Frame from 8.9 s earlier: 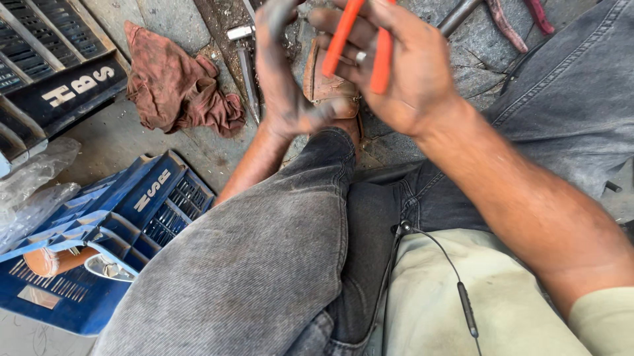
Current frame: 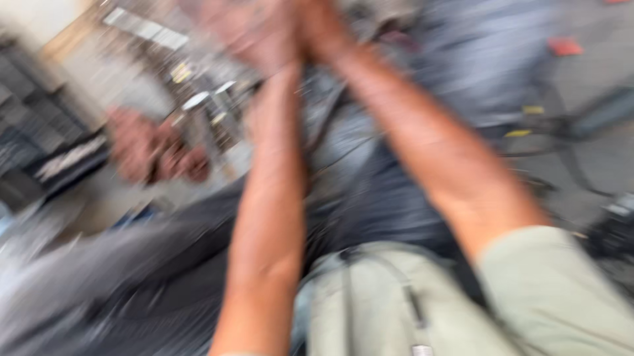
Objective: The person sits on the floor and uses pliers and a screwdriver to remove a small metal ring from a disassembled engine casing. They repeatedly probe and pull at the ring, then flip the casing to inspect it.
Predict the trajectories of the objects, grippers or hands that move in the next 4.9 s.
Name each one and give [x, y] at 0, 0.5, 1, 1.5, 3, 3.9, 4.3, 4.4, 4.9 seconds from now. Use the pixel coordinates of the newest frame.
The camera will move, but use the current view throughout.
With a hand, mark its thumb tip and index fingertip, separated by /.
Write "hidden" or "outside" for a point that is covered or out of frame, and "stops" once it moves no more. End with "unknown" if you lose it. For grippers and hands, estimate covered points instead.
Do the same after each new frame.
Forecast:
small orange-handled circlip pliers: hidden [169, 33] [161, 37] [173, 54] [200, 60] [221, 51] [207, 51] [195, 52] [195, 49]
grey metal engine casing: hidden [200, 48] [175, 41] [176, 52] [193, 42] [152, 45] [166, 44] [170, 51] [196, 53]
left hand: [224, 22]/[159, 23] [212, 9]/[138, 44] [211, 9]/[144, 49] [208, 39]/[140, 34] [230, 62]/[162, 43] [204, 48]/[189, 30] [206, 54]/[183, 50] [212, 63]/[192, 71] [248, 54]/[257, 41]
right hand: [276, 10]/outside [248, 56]/[242, 27] [235, 56]/[235, 40] outside outside [219, 97]/[168, 29] [195, 67]/[164, 36] [198, 54]/[172, 36] [208, 41]/[190, 31]

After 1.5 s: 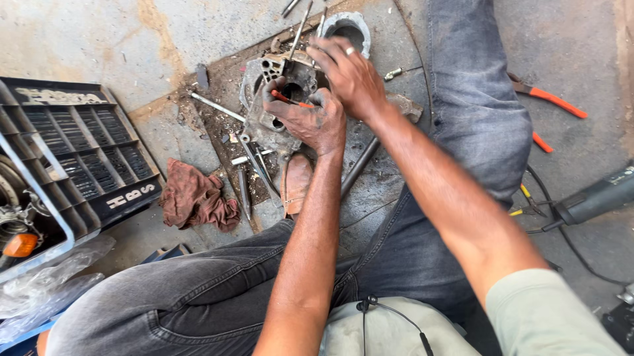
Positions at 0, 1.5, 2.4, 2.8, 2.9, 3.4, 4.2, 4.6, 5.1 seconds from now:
small orange-handled circlip pliers: [291, 100] [308, 107] [320, 104] [314, 102] [310, 101] [307, 99] stops
grey metal engine casing: [282, 99] [296, 94] [286, 91] [282, 92] [282, 97] [289, 102] stops
left hand: [318, 94]/[276, 83] [327, 113]/[289, 91] [308, 100]/[301, 86] [308, 104]/[292, 98] [310, 111]/[293, 114] [332, 110]/[340, 102] [331, 108]/[339, 102] [330, 108]/[335, 102] [326, 107]/[334, 100]
right hand: [334, 71]/[307, 49] [345, 66]/[318, 42] [316, 136]/[304, 83] [306, 111]/[295, 87] [310, 103]/[299, 88] [319, 95]/[309, 87] [323, 98]/[314, 83] [318, 96]/[305, 75] [310, 101]/[298, 80]

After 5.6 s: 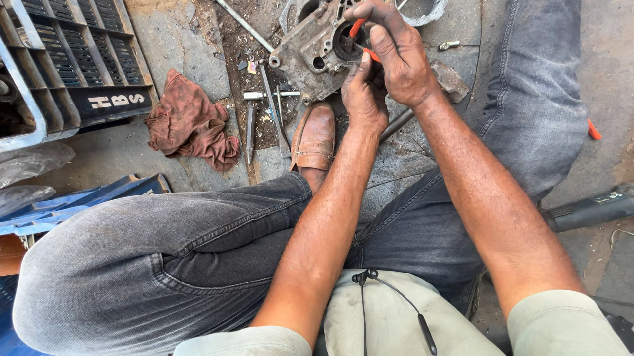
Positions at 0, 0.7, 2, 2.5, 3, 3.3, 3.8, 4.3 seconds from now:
small orange-handled circlip pliers: [361, 40] [364, 42] [379, 54] [392, 52] [405, 51] [414, 50] [456, 59] [373, 71]
left hand: [363, 57]/[373, 53] [364, 56]/[373, 53] [387, 54]/[371, 8] [395, 49]/[377, 17] [369, 37]/[371, 18] [426, 44]/[412, 23] [482, 104]/[467, 23] unknown
right hand: [375, 31]/[356, 17] [382, 24]/[363, 19] [381, 24]/[375, 11] [382, 24]/[374, 21] [369, 19]/[369, 16] [476, 24]/[438, 17] [477, 31]/[450, 14] [362, 96]/[354, 85]

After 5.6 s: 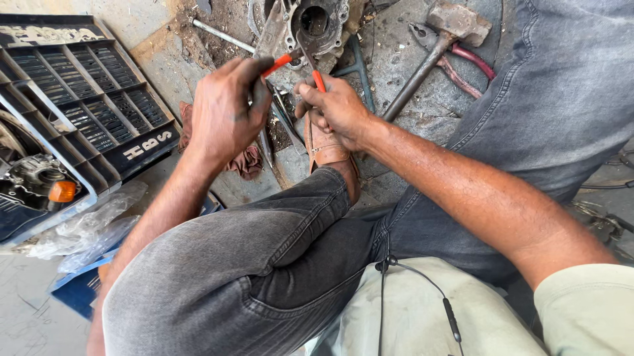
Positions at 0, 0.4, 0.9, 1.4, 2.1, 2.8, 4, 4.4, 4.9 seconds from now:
small orange-handled circlip pliers: [300, 65] [304, 56] [307, 57] [308, 55] [310, 54] [312, 57] stops
left hand: [259, 78]/[267, 62] [266, 74]/[273, 54] [284, 71]/[282, 53] [279, 57]/[270, 51] [281, 54]/[275, 44] [295, 64]/[286, 54] [284, 49]/[279, 50] [288, 54]/[285, 49] [295, 54]/[287, 49]
right hand: [303, 86]/[298, 91] [310, 71]/[298, 87] [312, 67]/[297, 86] [317, 90]/[322, 63] [330, 78]/[321, 64] [332, 75]/[323, 63] [334, 80]/[326, 69] [333, 77]/[325, 69] [335, 77]/[323, 62]

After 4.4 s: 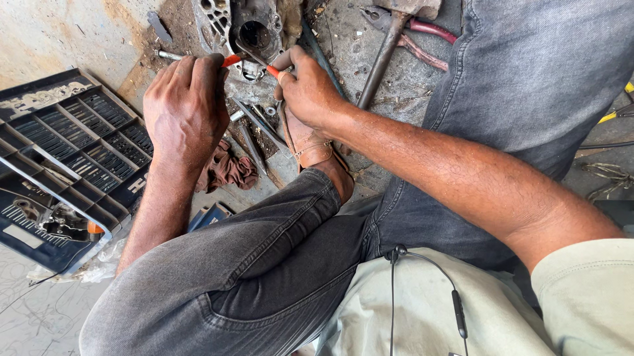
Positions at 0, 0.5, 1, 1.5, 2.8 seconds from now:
small orange-handled circlip pliers: [253, 63] [255, 62] [256, 65] [253, 67] [264, 76]
left hand: [218, 72]/[213, 68] [224, 70]/[215, 68] [234, 83]/[223, 76] [234, 88]/[225, 77] [261, 121]/[251, 87]
right hand: [285, 76]/[278, 69] [287, 75]/[272, 63] [287, 74]/[273, 63] [281, 84]/[274, 70] [280, 88]/[270, 86]

